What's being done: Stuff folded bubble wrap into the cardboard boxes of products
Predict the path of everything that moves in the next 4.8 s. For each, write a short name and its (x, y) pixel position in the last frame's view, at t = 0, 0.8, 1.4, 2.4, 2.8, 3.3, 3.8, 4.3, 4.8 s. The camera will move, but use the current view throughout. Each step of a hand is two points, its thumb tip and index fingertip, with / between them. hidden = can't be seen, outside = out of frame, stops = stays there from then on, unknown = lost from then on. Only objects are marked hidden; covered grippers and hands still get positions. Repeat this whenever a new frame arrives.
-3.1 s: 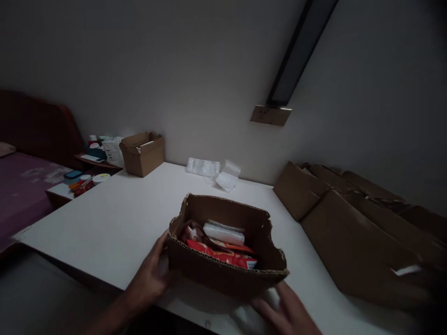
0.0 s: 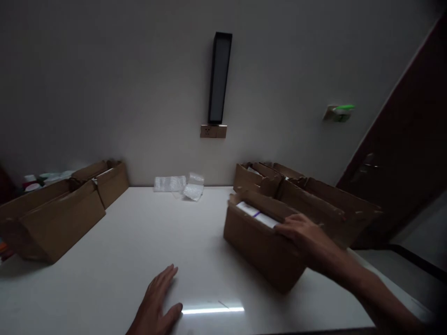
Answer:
cardboard box of white and purple packs: (265, 237) (175, 229) (168, 208) stops
bubble wrap sheet: (193, 191) (193, 191) (198, 186) (227, 259) (253, 303) (257, 317) (236, 271) (228, 260) (220, 269)
left hand: (173, 300)/(177, 269) (160, 253)/(147, 235) (153, 229)/(142, 221) (199, 286)/(194, 249) (231, 268)/(236, 250) (247, 253)/(245, 255) (224, 293)/(225, 266) (219, 274)/(217, 250) (204, 286)/(211, 267)
right hand: (276, 231)/(278, 242) (212, 227)/(199, 226) (193, 191)/(192, 191) (244, 301)/(233, 301) outside outside (246, 293)/(249, 310) (237, 305)/(229, 282) (245, 294)/(238, 275)

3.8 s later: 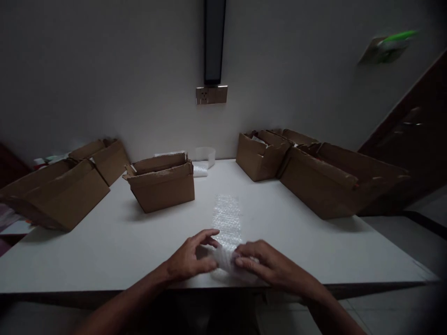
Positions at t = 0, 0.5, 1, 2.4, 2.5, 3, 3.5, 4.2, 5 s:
cardboard box of white and purple packs: (161, 183) (161, 183) (161, 183) (161, 183) (161, 183) (166, 195) (168, 229) (176, 234) (180, 233)
bubble wrap sheet: (227, 237) (221, 227) (213, 235) (204, 251) (210, 238) hidden hidden (175, 217) (188, 219)
left hand: (215, 255)/(219, 232) (214, 239)/(213, 219) (200, 249)/(207, 234) (200, 246)/(195, 221) (179, 213)/(177, 194) (151, 202)/(160, 203) (130, 249)/(140, 244) (161, 225)/(174, 204) (177, 219)/(181, 205)
right hand: (235, 256)/(237, 269) (229, 264)/(223, 246) (237, 256)/(230, 240) (211, 248)/(209, 235) (216, 238)/(214, 240) unknown

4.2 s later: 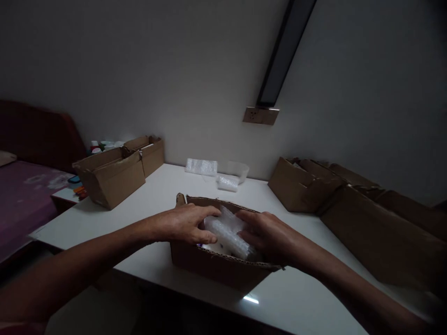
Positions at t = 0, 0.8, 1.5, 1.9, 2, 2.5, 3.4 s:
bubble wrap sheet: (228, 233) (240, 239) (237, 236) (228, 238) (226, 236) (225, 238) (243, 245)
left hand: (213, 236)/(221, 217) (227, 234)/(229, 221) (201, 218)/(206, 220) (186, 223)/(187, 229) (186, 221)/(188, 227) (189, 220)/(191, 225) (208, 235)/(209, 242)
right hand: (242, 229)/(235, 227) (260, 233)/(243, 217) (267, 230)/(258, 221) (259, 240)/(254, 240) (255, 239)/(256, 245) (257, 240)/(260, 248) (264, 250)/(270, 262)

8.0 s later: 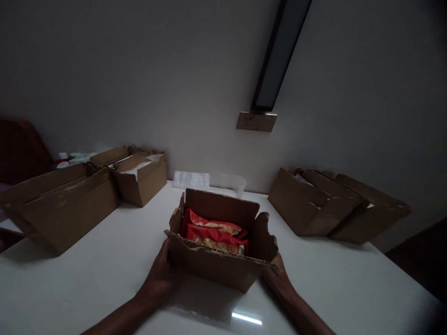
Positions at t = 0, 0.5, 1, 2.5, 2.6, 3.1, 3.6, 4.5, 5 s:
cardboard box of red snack bags: (221, 242) (219, 242) (217, 241) (214, 218) (214, 218) (214, 218) (214, 218) (220, 232) outside
bubble wrap sheet: (230, 182) (235, 183) hidden outside outside outside outside outside outside
right hand: (256, 249)/(249, 240) (243, 195)/(239, 191) unknown

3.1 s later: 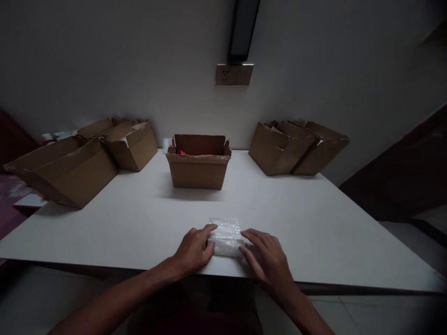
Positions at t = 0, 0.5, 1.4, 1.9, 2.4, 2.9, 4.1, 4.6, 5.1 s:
cardboard box of red snack bags: (199, 163) (199, 163) (203, 169) (202, 215) (199, 207) (212, 213) (112, 176) (100, 180) (100, 180)
bubble wrap sheet: (226, 237) (218, 241) (275, 214) (208, 198) (195, 219) (210, 219) (210, 219) hidden hidden
left hand: (211, 244)/(218, 228) (211, 247)/(204, 222) (186, 177)/(191, 178) (177, 240)/(188, 239) (176, 232)/(186, 226) (167, 230)/(161, 207) (115, 217)/(102, 206) (141, 234)/(143, 220) (211, 194)/(206, 183)
right hand: (244, 251)/(237, 240) (231, 242)/(224, 242) (284, 218)/(282, 216) (219, 188)/(220, 193) (200, 214)/(202, 221) (239, 234)/(239, 226) (132, 188)/(134, 176) (162, 205)/(162, 200) (279, 138)/(284, 132)

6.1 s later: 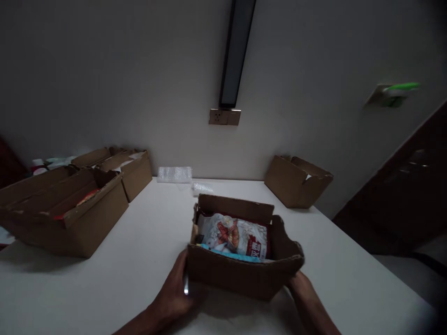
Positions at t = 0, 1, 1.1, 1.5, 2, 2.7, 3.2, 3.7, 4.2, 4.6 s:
cardboard box with white snack bag: (241, 248) (172, 217) (171, 216) (179, 212) (185, 198) stops
bubble wrap sheet: (203, 190) (229, 196) (232, 207) (240, 219) (237, 219) (219, 293) (209, 319) (210, 327) (221, 271) (222, 260)
left hand: (198, 287)/(194, 245) (156, 241)/(144, 230) (155, 240)/(144, 229) (163, 232)/(152, 223) (162, 222)/(157, 212) (209, 285)/(200, 256) (196, 309)/(200, 303) outside/(204, 333) (202, 261)/(209, 268) (203, 294)/(203, 256)
right hand: (279, 259)/(264, 253) (236, 194)/(234, 203) (250, 199)/(251, 207) (208, 228)/(207, 213) (251, 223)/(249, 226) (263, 236)/(259, 234) (231, 243)/(223, 232) (226, 233)/(222, 233) (255, 265)/(249, 252) (226, 294)/(217, 288)

